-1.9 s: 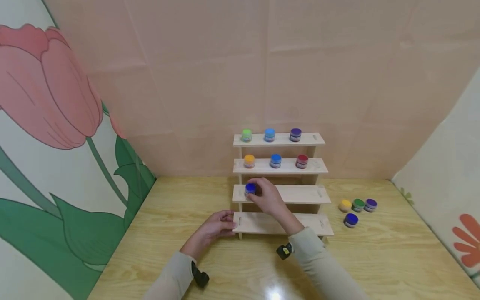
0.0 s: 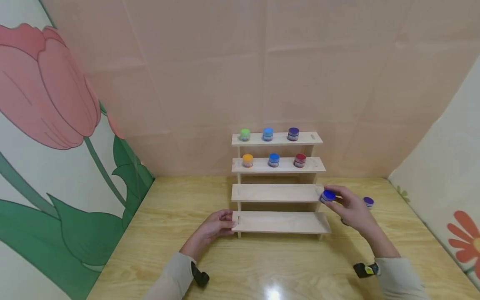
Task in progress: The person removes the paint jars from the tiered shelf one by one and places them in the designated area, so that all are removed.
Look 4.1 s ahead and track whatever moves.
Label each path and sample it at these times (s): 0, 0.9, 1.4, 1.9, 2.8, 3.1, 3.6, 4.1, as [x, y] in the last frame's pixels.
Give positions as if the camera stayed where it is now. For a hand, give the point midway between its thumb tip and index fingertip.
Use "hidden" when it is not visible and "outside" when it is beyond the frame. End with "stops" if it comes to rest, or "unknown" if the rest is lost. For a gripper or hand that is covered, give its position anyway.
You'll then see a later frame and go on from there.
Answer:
dark blue paint jar: [328, 197] [358, 203] [364, 209] [366, 215] stops
right hand: [335, 195] [365, 202] [370, 207] [371, 212] [371, 212] [372, 201] [364, 182] [347, 169]

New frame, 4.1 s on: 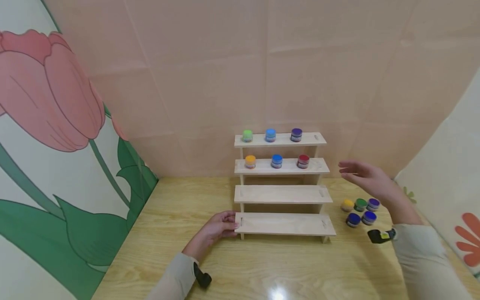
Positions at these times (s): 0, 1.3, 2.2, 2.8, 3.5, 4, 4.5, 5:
red paint jar: [303, 162] [303, 162] [303, 161] [315, 163] [344, 175] [359, 184] [372, 193] [380, 201]
right hand: [351, 169] [319, 158] [310, 160] [321, 161] [351, 174] [368, 183] [381, 191] [388, 199]

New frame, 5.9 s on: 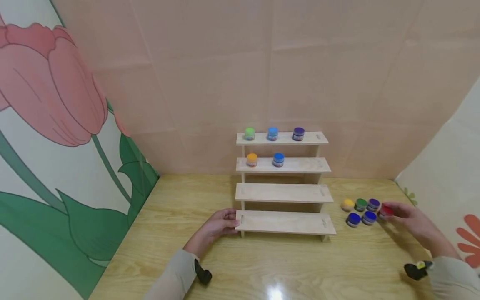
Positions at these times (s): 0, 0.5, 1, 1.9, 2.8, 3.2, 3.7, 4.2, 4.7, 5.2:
bright blue paint jar: [278, 159] [278, 159] [278, 159] [278, 159] [278, 159] [278, 159] [278, 160] [278, 159] [286, 160] [305, 166]
right hand: [392, 212] [390, 214] [389, 215] [366, 175] [309, 158] [295, 156] [287, 157] [287, 158] [293, 157] [312, 164]

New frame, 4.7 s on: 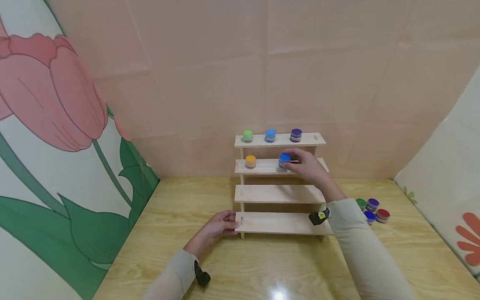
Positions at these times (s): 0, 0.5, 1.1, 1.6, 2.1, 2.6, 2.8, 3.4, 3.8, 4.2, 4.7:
bright blue paint jar: [284, 161] [302, 167] [331, 179] [346, 197] [357, 211] [361, 223] [360, 227] [362, 236] stops
right hand: [291, 158] [309, 165] [338, 177] [355, 195] [366, 209] [369, 222] [369, 225] [369, 234] [369, 235] [367, 235] [361, 214]

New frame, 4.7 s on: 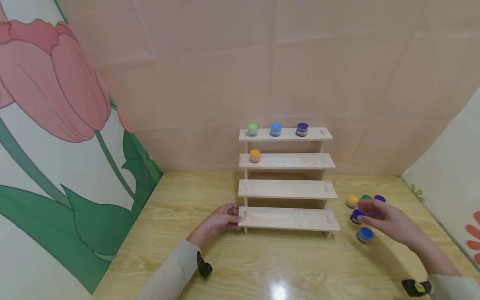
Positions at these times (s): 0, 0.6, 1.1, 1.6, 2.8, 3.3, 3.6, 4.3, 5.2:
orange paint jar: [255, 156] [255, 156] [255, 156] [255, 156] [255, 156] [253, 156] [254, 156] [258, 153] [292, 167]
right hand: [367, 211] [340, 181] [315, 167] [294, 160] [266, 152] [261, 154] [261, 154] [265, 151] [298, 166]

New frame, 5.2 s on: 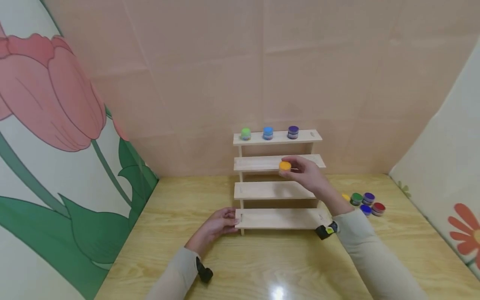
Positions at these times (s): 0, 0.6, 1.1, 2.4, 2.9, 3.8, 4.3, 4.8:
orange paint jar: [285, 168] [316, 178] [337, 186] [379, 213] [378, 223] [373, 227] stops
right hand: [290, 166] [323, 176] [344, 184] [386, 213] [385, 222] [380, 226] [382, 225] [386, 199]

